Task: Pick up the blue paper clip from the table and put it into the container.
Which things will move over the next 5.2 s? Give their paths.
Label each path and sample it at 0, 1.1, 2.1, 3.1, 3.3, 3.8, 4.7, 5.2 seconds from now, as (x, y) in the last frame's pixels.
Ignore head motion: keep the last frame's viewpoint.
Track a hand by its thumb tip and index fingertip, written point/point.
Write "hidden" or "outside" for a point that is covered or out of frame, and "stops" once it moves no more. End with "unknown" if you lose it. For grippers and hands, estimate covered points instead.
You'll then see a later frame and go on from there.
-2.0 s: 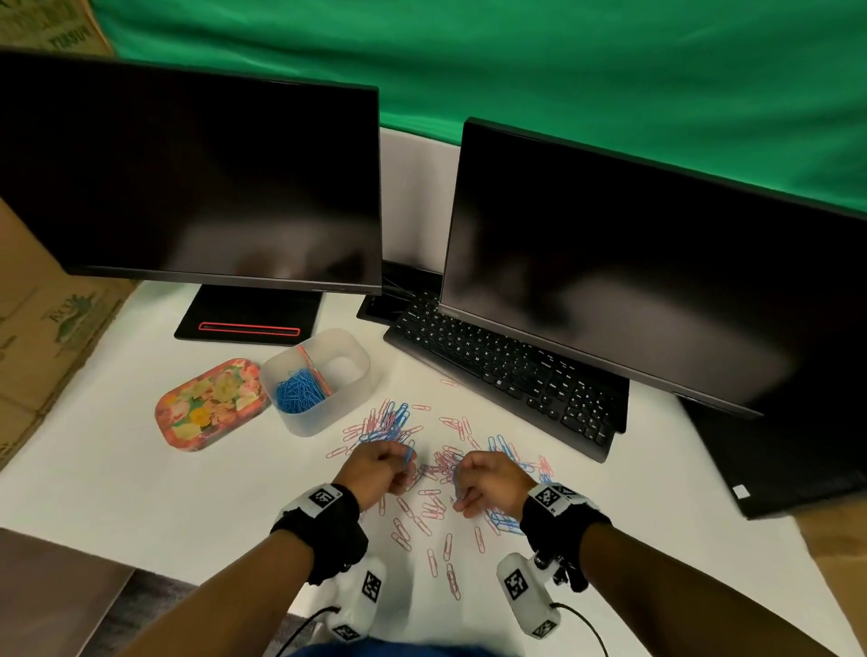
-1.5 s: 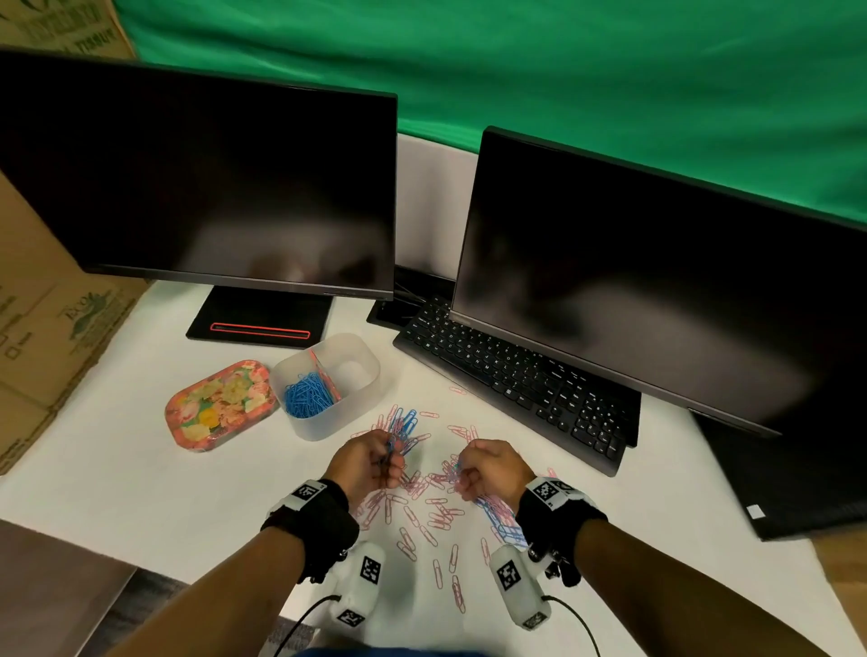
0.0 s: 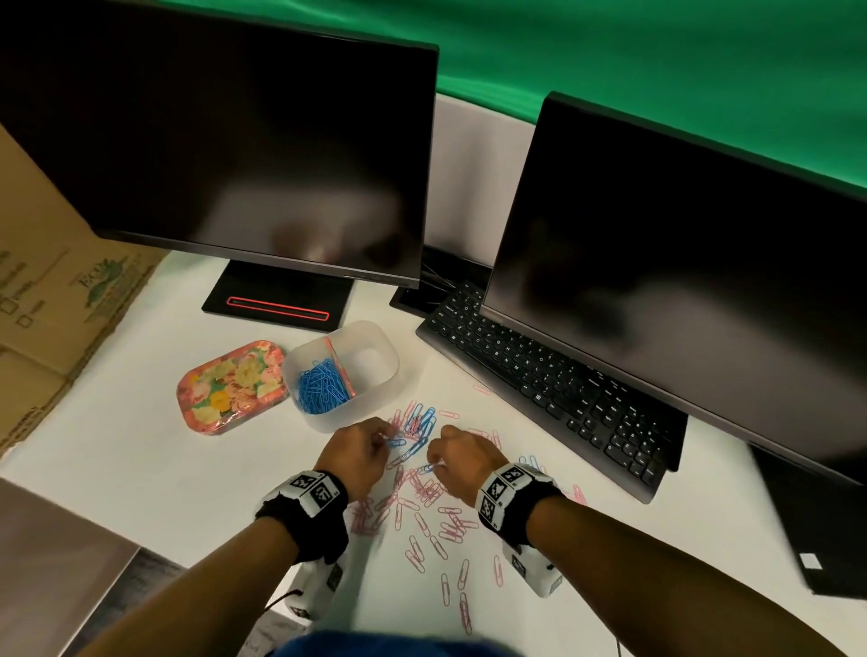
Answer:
bunch of blue paper clips: (392, 442) (361, 449) hidden hidden hidden hidden hidden hidden
bunch of blue paper clips: hidden hidden hidden hidden hidden (443, 433) (437, 446) (434, 453)
left hand: (383, 445)/(392, 436) (364, 414)/(367, 433) (279, 335)/(297, 351) (379, 442)/(376, 438) (378, 446)/(382, 449) (382, 441)/(394, 423) (392, 441)/(393, 443) (396, 436)/(393, 434)
right hand: (437, 459)/(430, 453) (449, 473)/(433, 452) (317, 360)/(317, 368) (427, 452)/(422, 457) (427, 442)/(421, 445) (444, 423)/(432, 419) (448, 437)/(441, 436) (438, 449)/(432, 451)

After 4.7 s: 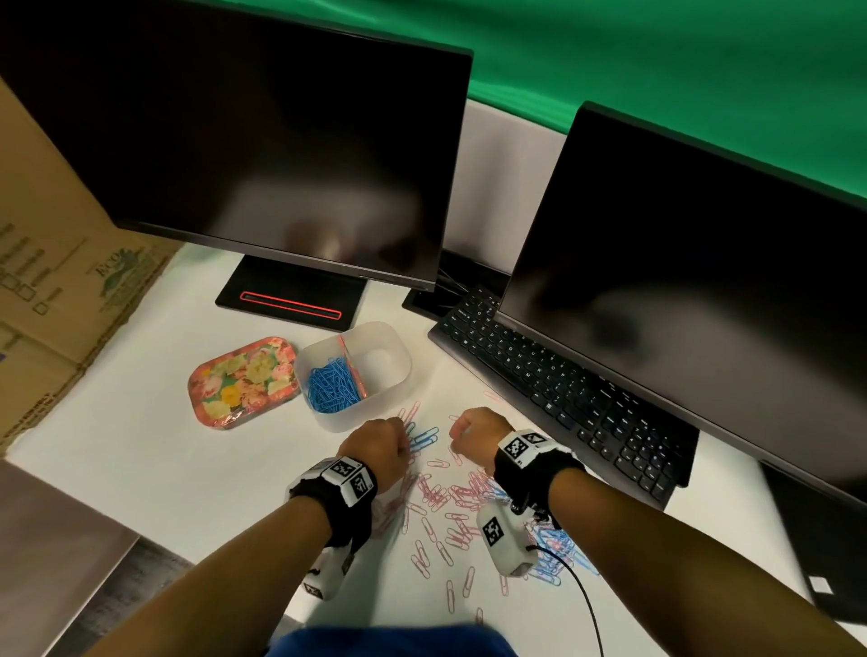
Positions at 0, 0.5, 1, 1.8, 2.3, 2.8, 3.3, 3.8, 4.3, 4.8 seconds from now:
left hand: (401, 444)/(402, 446) (405, 439)/(402, 436) (402, 438)/(408, 434) (328, 386)/(332, 374) (312, 371)/(318, 365) (369, 398)/(381, 396) (377, 452)/(389, 448) (387, 451)/(405, 446) (355, 406)/(360, 398) (408, 411)/(414, 399)
right hand: (458, 443)/(451, 441) (447, 454)/(440, 455) (451, 461)/(443, 454) (431, 438)/(431, 446) (340, 362)/(340, 366) (434, 384)/(410, 392) (444, 442)/(433, 444) (450, 454)/(426, 440) (430, 403)/(426, 399) (562, 480)/(544, 480)

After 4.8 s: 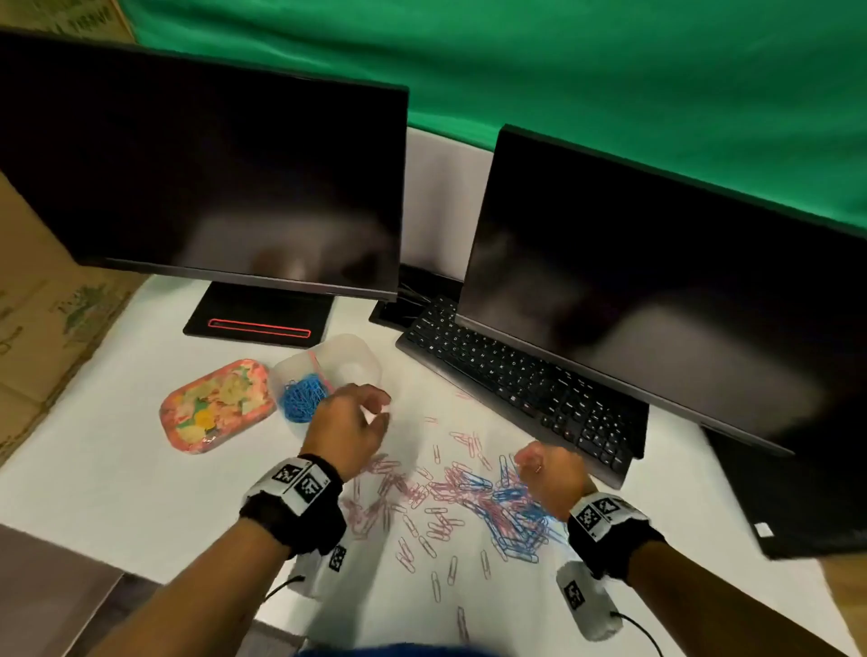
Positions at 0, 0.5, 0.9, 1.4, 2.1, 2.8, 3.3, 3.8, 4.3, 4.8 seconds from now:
bunch of blue paper clips: hidden hidden hidden hidden hidden hidden (429, 457) (422, 447) (304, 398) hidden
left hand: (380, 412)/(384, 400) (467, 475)/(480, 465) (454, 478)/(459, 475) (447, 465)/(470, 456) (462, 456)/(467, 467) (459, 478)/(470, 479) (430, 446)/(446, 444) (413, 413)/(438, 424) (288, 360)/(309, 369) (364, 374)/(358, 360)
right hand: (530, 462)/(514, 465) (533, 517)/(517, 506) (522, 463)/(520, 462) (525, 463)/(516, 455) (523, 446)/(513, 444) (498, 449)/(497, 436) (500, 443)/(487, 447) (427, 426)/(424, 432) (486, 413)/(474, 411) (552, 481)/(533, 481)

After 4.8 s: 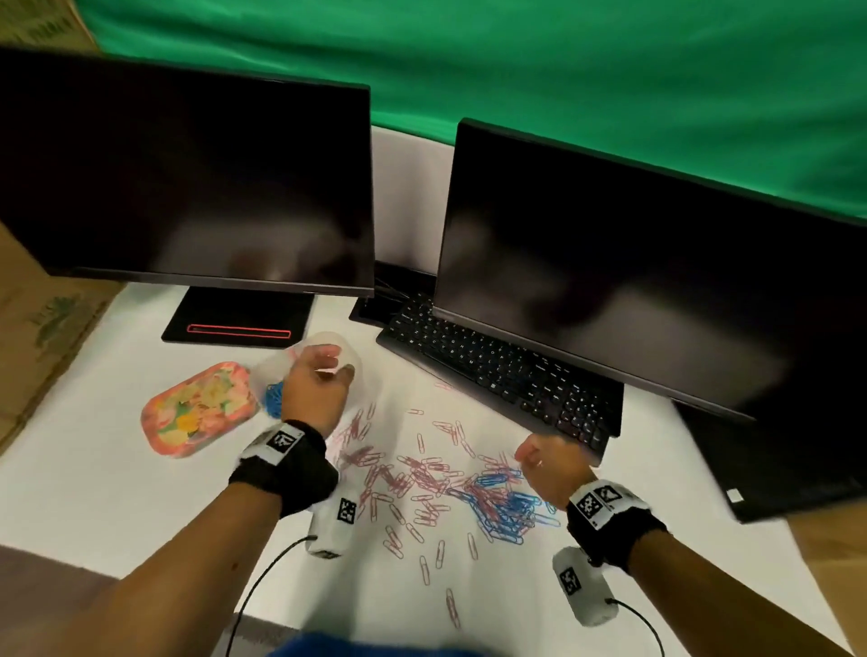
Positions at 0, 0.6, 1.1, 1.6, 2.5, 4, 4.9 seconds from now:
bunch of blue paper clips: hidden hidden (524, 465) (549, 496) (521, 504) (470, 451) hidden
left hand: (344, 367)/(337, 354) (455, 492)/(460, 485) (445, 487)/(444, 481) (441, 486)/(444, 471) (437, 443)/(453, 441) (389, 446)/(398, 442) (257, 347)/(271, 365)
right hand: (532, 460)/(514, 462) (504, 480)/(495, 473) (527, 465)/(516, 458) (541, 488)/(529, 476) (514, 504)/(511, 493) (451, 433)/(448, 436) (306, 356)/(304, 365)

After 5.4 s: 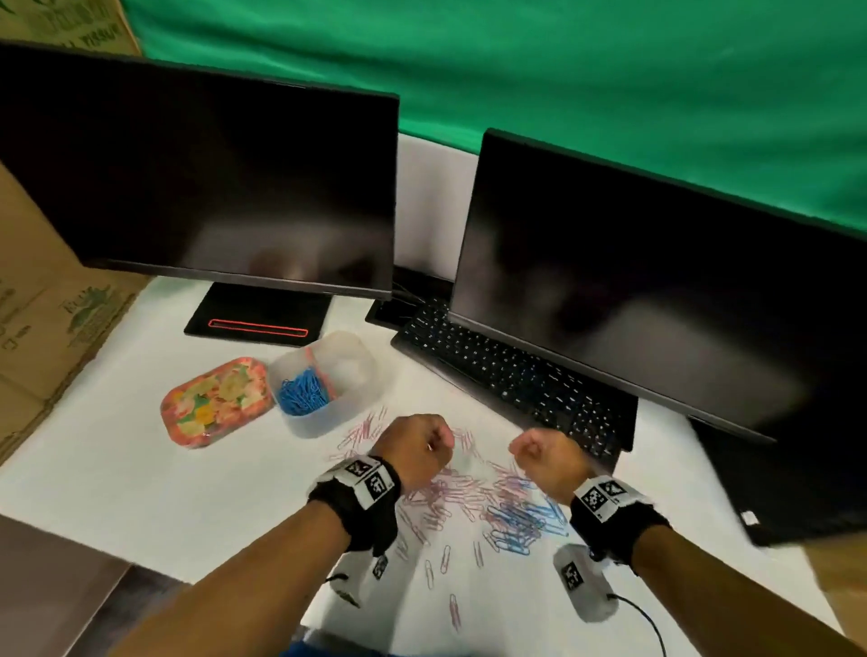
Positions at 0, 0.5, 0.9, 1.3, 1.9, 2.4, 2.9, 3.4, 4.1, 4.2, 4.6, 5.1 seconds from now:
bunch of blue paper clips: hidden hidden hidden hidden hidden hidden hidden hidden (462, 439) (455, 437) (438, 434) (371, 411)
bunch of blue paper clips: hidden hidden hidden hidden hidden hidden hidden hidden (554, 519) (558, 523) (559, 520) (431, 429)
left hand: (442, 450)/(450, 452) (506, 533)/(504, 521) (487, 524)/(487, 526) (474, 501)/(494, 488) (485, 463)/(484, 474) (507, 484)/(510, 486) (514, 481)/(524, 472) (510, 477)/(515, 479) (474, 445)/(483, 444) (472, 443)/(478, 445) (461, 453)/(460, 447) (378, 401)/(387, 398)
right hand: (517, 459)/(509, 459) (565, 530)/(553, 512) (554, 526)/(552, 521) (579, 533)/(560, 515) (562, 503)/(563, 500) (570, 513)/(562, 512) (571, 535)/(566, 517) (569, 525)/(560, 507) (563, 520)/(561, 516) (563, 520)/(562, 518) (562, 522)/(556, 510) (429, 421)/(428, 422)

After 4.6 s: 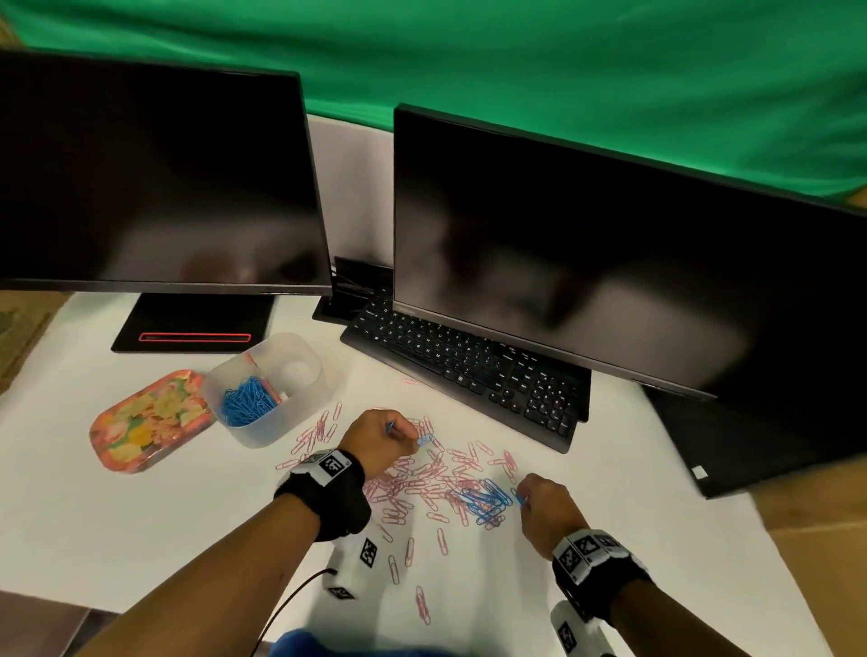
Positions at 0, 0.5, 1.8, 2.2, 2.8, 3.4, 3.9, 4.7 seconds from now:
bunch of blue paper clips: (392, 428) (317, 413) hidden hidden hidden hidden hidden hidden
bunch of blue paper clips: (522, 499) (381, 425) hidden hidden hidden hidden hidden hidden
bunch of blue paper clips: hidden hidden hidden hidden (516, 484) (523, 463) (520, 465) (512, 492)
left hand: (417, 445)/(415, 439) (324, 402)/(333, 398) (431, 462)/(443, 465) (466, 488)/(474, 489) (448, 474)/(460, 479) (450, 458)/(465, 458) (461, 461)/(473, 449) (458, 493)/(468, 491)
right hand: (525, 500)/(519, 489) (379, 417)/(377, 419) (501, 470)/(491, 470) (512, 486)/(493, 474) (515, 469)/(514, 475) (524, 458)/(512, 446) (509, 445)/(502, 445) (505, 499)/(496, 490)

